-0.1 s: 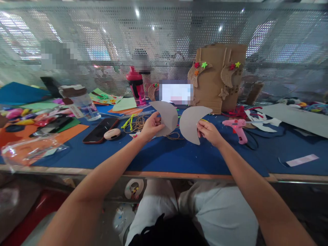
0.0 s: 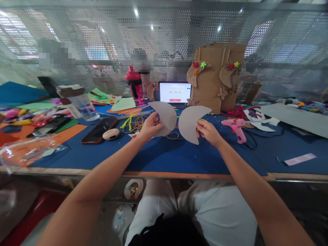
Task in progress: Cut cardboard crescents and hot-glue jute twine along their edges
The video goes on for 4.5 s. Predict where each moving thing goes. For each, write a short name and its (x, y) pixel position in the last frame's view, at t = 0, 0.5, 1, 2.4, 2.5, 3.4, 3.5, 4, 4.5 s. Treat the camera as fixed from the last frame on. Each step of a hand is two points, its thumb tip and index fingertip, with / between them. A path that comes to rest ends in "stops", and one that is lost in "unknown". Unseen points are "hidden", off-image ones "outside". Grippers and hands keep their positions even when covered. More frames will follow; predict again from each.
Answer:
grey cardboard crescent: (168, 117) (166, 115) (169, 115) (176, 120) (176, 120) (173, 118) (173, 118) (174, 118) (181, 131)
grey cardboard crescent: (188, 122) (186, 123) (184, 132) (189, 135) stops
left hand: (165, 126)/(164, 112) (163, 124)/(162, 111) (168, 124)/(164, 109) (176, 128)/(174, 130) (177, 129)/(175, 130) (177, 129)/(175, 130) (177, 129)/(175, 130) (177, 130)/(175, 131) (174, 126)/(173, 136)
right hand: (194, 124)/(199, 132) (194, 127)/(197, 134) (191, 126)/(191, 125) (187, 130)/(188, 133) (187, 130)/(188, 133) (192, 124)/(187, 131) (192, 124)/(188, 131) (191, 125)/(187, 132) (188, 130)/(187, 128)

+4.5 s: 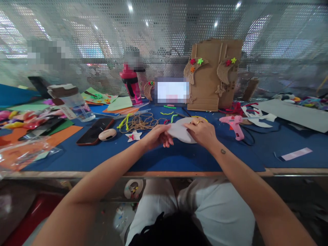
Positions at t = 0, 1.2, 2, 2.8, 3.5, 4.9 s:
grey cardboard crescent: (178, 130) (171, 115) (161, 111) (146, 88) (141, 87) (147, 90)
red and yellow scissors: (197, 118) (197, 118) (195, 119) (184, 121) (169, 134) (177, 135)
left hand: (171, 125)/(171, 135) (179, 132)/(178, 135) (171, 126)/(172, 129) (165, 108)/(167, 110) (161, 109)/(164, 110) (164, 113)/(165, 112)
right hand: (185, 128)/(185, 126) (185, 128)/(184, 134) (196, 122)/(197, 118) (190, 124)/(180, 130) (188, 139)/(176, 140) (183, 137)/(188, 143)

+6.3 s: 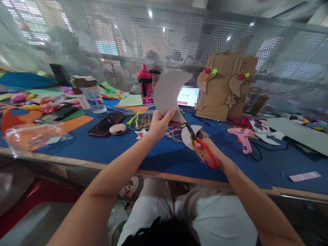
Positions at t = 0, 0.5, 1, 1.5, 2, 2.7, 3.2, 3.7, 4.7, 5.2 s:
grey cardboard crescent: (166, 93) (165, 92) (166, 93) (165, 94) (166, 95) (166, 95) (172, 100) stops
left hand: (177, 108)/(178, 111) (176, 108)/(176, 110) (177, 108)/(177, 110) (178, 109)/(178, 111) (178, 109)/(178, 111) (178, 109)/(177, 111) (184, 114)/(184, 118) (184, 114)/(183, 117) (176, 108)/(174, 107) (178, 108)/(175, 108)

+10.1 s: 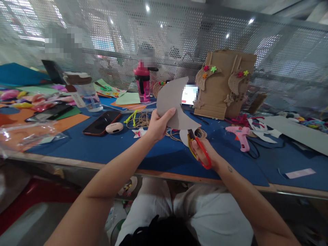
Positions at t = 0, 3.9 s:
grey cardboard crescent: (170, 104) (172, 111)
right hand: (192, 140)/(195, 152) (184, 141)/(186, 151)

